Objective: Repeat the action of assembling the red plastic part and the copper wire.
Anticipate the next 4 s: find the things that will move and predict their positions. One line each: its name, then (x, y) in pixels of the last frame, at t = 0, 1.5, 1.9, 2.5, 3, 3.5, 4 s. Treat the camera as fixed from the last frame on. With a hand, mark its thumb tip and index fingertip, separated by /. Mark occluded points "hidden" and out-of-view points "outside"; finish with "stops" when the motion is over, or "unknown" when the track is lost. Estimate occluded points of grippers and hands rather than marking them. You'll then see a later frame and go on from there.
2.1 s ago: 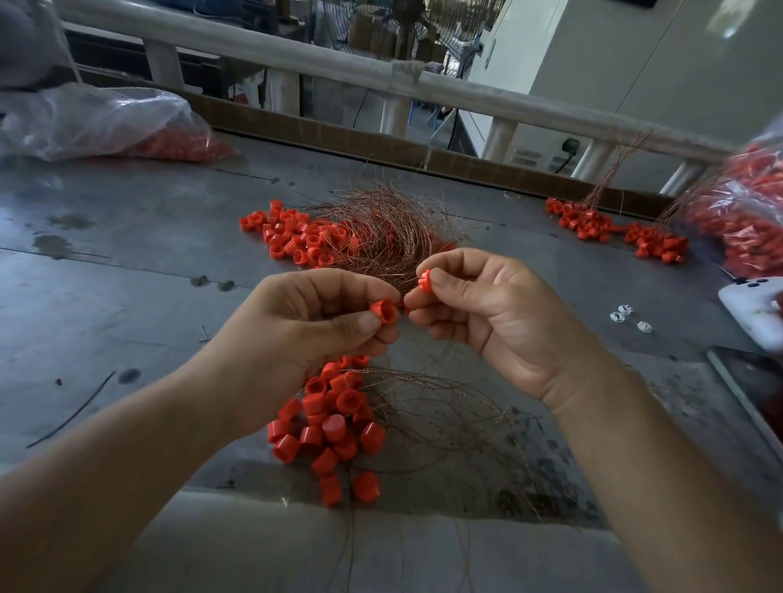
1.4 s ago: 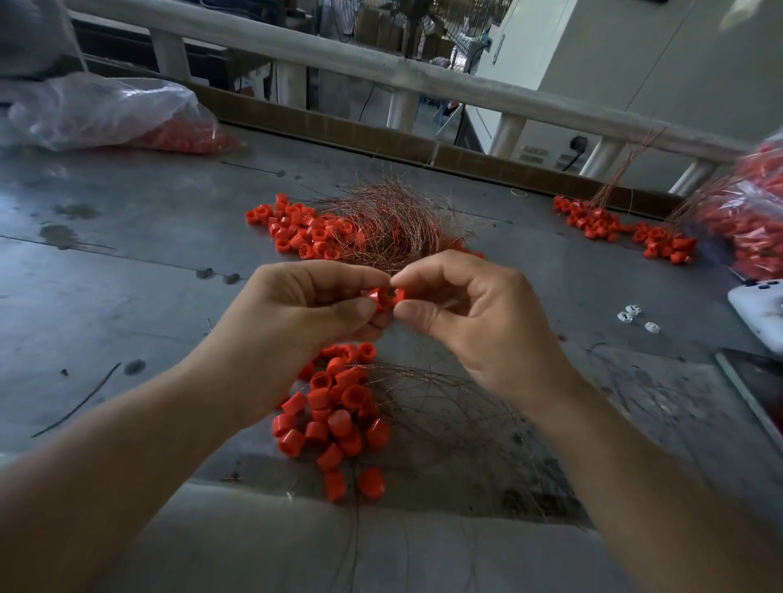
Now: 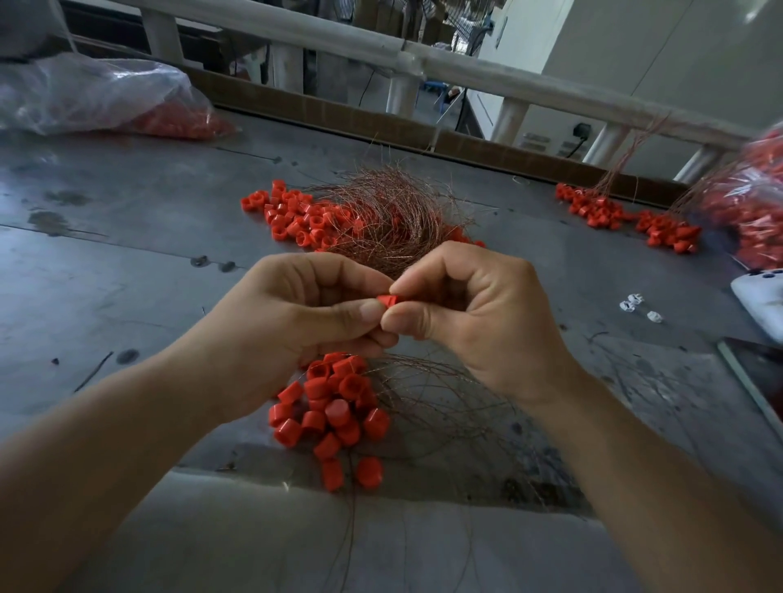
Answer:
red plastic cap: (385, 302) (331, 258) (341, 299) (351, 344) (344, 342) hidden hidden
thin copper wire: (399, 342) (392, 270) (419, 284) (420, 360) (430, 367) (437, 370) hidden
red plastic cap: hidden hidden hidden hidden (298, 279) (294, 276) (279, 236)
left hand: (389, 331)/(408, 303) (334, 247)/(363, 214) (328, 279)/(345, 242) (345, 354)/(382, 323) (266, 241)/(287, 226) (299, 280)/(300, 255) (293, 245)/(299, 230)
right hand: (376, 316)/(379, 284) (408, 278)/(405, 293) (441, 284)/(450, 298) (410, 357)/(434, 364) (412, 359)/(429, 361) (433, 264)/(444, 279) (444, 273)/(438, 246)

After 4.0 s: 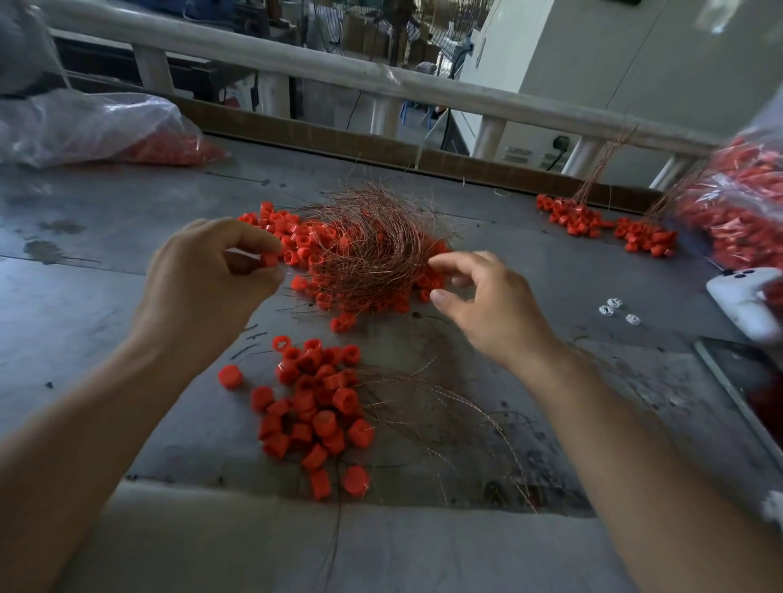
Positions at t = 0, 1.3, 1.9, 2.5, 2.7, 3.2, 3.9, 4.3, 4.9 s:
red plastic cap: (269, 259) (341, 301) (343, 299) (344, 298) (348, 300) (362, 303) (372, 308) stops
left hand: (282, 267)/(288, 253) (383, 311)/(381, 300) (364, 311)/(373, 298) (362, 332)/(361, 282) (364, 332)/(368, 294) (368, 339)/(395, 287) (364, 339)/(401, 278) (360, 332)/(398, 273) (378, 348)/(394, 292)
right hand: (430, 287)/(424, 262) (389, 289)/(384, 283) (395, 285)/(385, 281) (403, 277)/(399, 280) (403, 281)/(402, 288) (385, 311)/(380, 318) (383, 311)/(387, 322) (385, 313)/(393, 323) (380, 315)/(393, 295)

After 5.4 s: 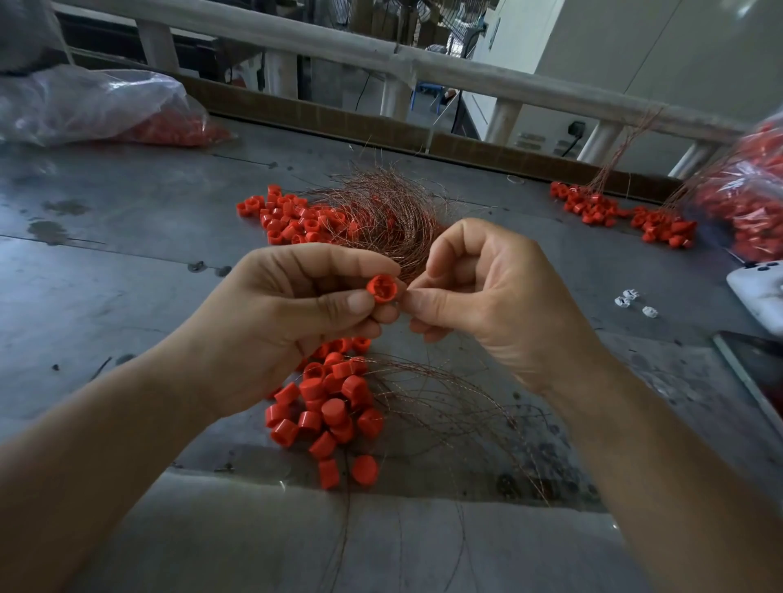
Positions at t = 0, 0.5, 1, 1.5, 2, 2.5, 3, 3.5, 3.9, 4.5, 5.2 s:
red plastic cap: (382, 289) (385, 295) (386, 293) (383, 283) (390, 292) (396, 297) (386, 297) (375, 291) (376, 298) (376, 307) (393, 314)
thin copper wire: (403, 291) (402, 296) (406, 296) (404, 293) (434, 331) (433, 332) hidden hidden hidden hidden hidden
small red plastic insert: hidden hidden hidden hidden hidden hidden (433, 266) (395, 282) (386, 297) hidden hidden
left hand: (364, 320)/(400, 280) (372, 326)/(404, 284) (367, 322)/(406, 280) (366, 312)/(402, 280) (377, 317)/(410, 286) (381, 321)/(413, 294) (388, 324)/(407, 291) (371, 313)/(390, 292) (375, 320)/(391, 294) (370, 327)/(402, 300) (399, 325)/(417, 275)
right hand: (390, 302)/(423, 276) (388, 306)/(425, 277) (392, 304)/(428, 277) (394, 309)/(426, 283) (477, 266)/(479, 275) (436, 290)/(437, 282) (433, 270)/(433, 266) (382, 300)/(382, 270) (374, 314)/(370, 285) (373, 318)/(374, 292) (364, 325)/(361, 310)

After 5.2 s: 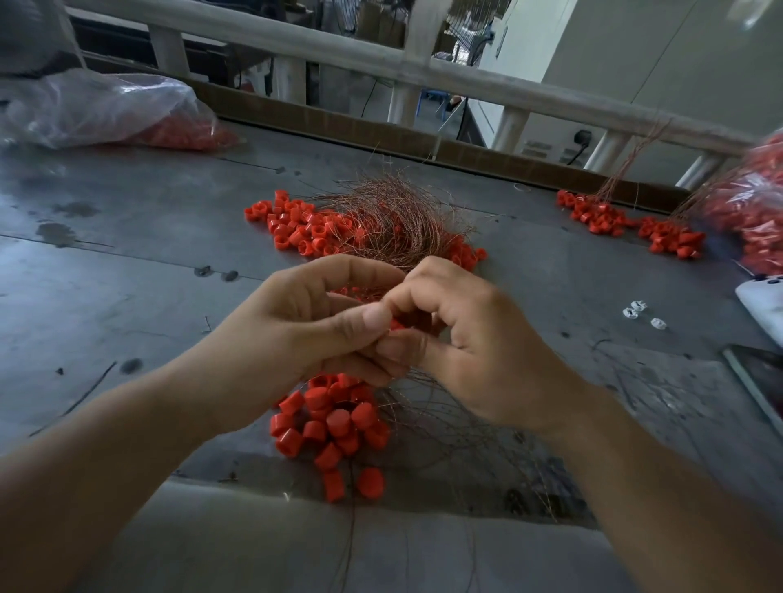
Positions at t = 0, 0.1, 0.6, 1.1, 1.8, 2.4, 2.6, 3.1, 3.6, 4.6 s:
red plastic cap: (396, 325) (392, 328) (393, 332) (361, 302) (300, 341) hidden hidden hidden hidden hidden
thin copper wire: hidden hidden hidden (387, 309) (386, 338) (399, 373) (407, 376) hidden hidden hidden
red plastic cap: hidden hidden hidden hidden hidden (311, 274) (311, 274) (304, 279) (297, 285) (357, 294)
left hand: (403, 339)/(421, 287) (422, 362)/(428, 271) (430, 378)/(412, 246) (374, 288)/(396, 230) (310, 323)/(349, 305) (268, 267)/(288, 250) (282, 267)/(297, 228) (301, 284)/(315, 262) (290, 277)/(300, 240) (368, 308)/(377, 290)
right hand: (367, 336)/(364, 320) (372, 327)/(371, 322) (386, 335)/(378, 331) (371, 322)/(369, 309) (401, 335)/(402, 343) (383, 373)/(406, 377) (402, 336)/(419, 350) (482, 216)/(479, 258) (463, 226)/(464, 269) (421, 283)/(421, 273)

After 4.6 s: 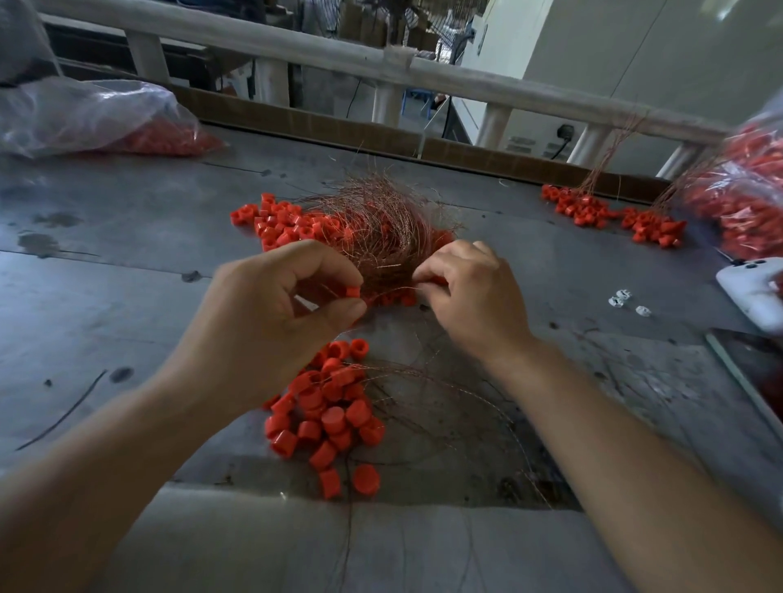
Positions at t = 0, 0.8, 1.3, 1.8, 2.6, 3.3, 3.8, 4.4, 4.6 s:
red plastic cap: (352, 292) (348, 294) (346, 284) (342, 281) (344, 285) (345, 286) (357, 301) (366, 305) (364, 304)
thin copper wire: (398, 290) (439, 295) (425, 341) hidden hidden hidden (423, 364) (441, 317) (436, 317)
left hand: (363, 307)/(372, 288) (363, 317)/(370, 281) (367, 300)/(380, 268) (360, 300)/(374, 267) (359, 304)/(374, 271) (360, 304)/(375, 271) (371, 320)/(388, 291) (381, 328)/(403, 281) (377, 324)/(403, 281)
right hand: (414, 280)/(414, 270) (458, 252)/(452, 252) (446, 283)/(443, 285) (395, 326)/(387, 320) (393, 336)/(391, 334) (404, 347)/(395, 346) (403, 354)/(416, 354) (447, 296)/(455, 296) (437, 302)/(446, 301)

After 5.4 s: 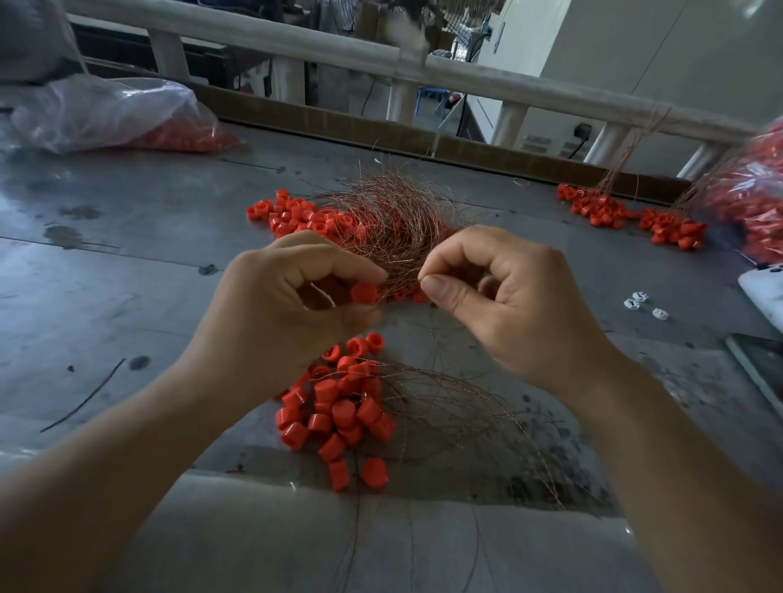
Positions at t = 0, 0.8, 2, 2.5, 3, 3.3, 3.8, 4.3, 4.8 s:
red plastic cap: (365, 293) (378, 287) (385, 287) (384, 292) (384, 293) (382, 293) (383, 297) (380, 299) (378, 302)
thin copper wire: (404, 287) (400, 293) (405, 301) (428, 336) (430, 338) (428, 339) (432, 343) (426, 344) (425, 345)
small red plastic insert: hidden hidden hidden hidden hidden hidden (502, 281) (451, 262) (428, 282)
left hand: (388, 316)/(396, 269) (377, 316)/(404, 263) (365, 315)/(403, 280) (371, 315)/(401, 287) (370, 316)/(403, 287) (369, 317)/(399, 289) (369, 320)/(400, 289) (376, 328)/(398, 295) (383, 332)/(399, 298)
right hand: (416, 277)/(416, 285) (405, 292)/(405, 303) (399, 300)/(403, 310) (433, 277)/(439, 287) (463, 288)/(451, 255) (453, 293)/(452, 279) (485, 283)/(485, 257) (447, 283)/(453, 263) (420, 306)/(424, 275)

